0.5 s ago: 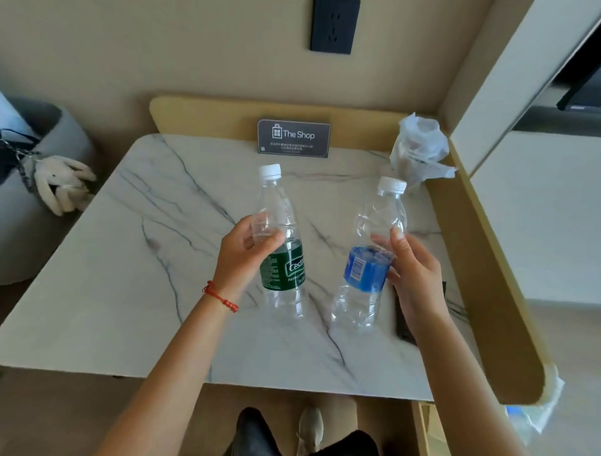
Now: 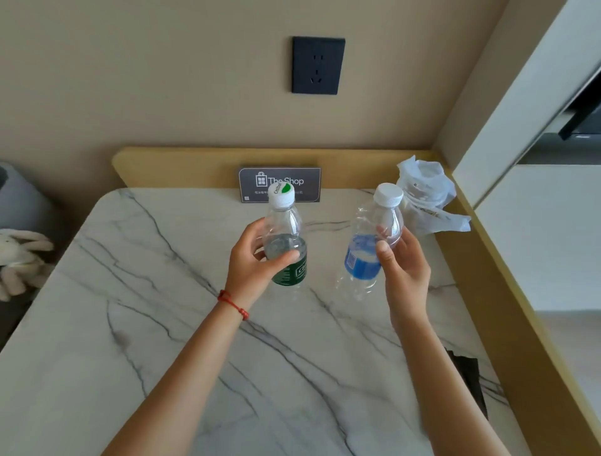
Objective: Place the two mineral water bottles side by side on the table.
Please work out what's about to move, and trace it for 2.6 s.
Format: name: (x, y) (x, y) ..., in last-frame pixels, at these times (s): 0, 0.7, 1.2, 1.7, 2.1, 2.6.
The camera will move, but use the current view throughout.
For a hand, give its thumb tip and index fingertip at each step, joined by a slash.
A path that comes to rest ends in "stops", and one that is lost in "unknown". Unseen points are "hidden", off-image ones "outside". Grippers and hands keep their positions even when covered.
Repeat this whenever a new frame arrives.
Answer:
clear water bottle with green label: (284, 246) (289, 232) (299, 221) (352, 210) stops
clear water bottle with blue label: (369, 245) (369, 235) (374, 224) (396, 217) stops
left hand: (299, 254)/(282, 220) (303, 249)/(282, 212) (310, 255)/(293, 229) (353, 245)/(339, 217) (357, 247)/(340, 215) (348, 257)/(328, 231)
right hand: (376, 242)/(383, 221) (360, 245)/(381, 223) (353, 252)/(371, 233) (375, 242)/(396, 224) (375, 245)/(399, 221) (382, 258)/(402, 240)

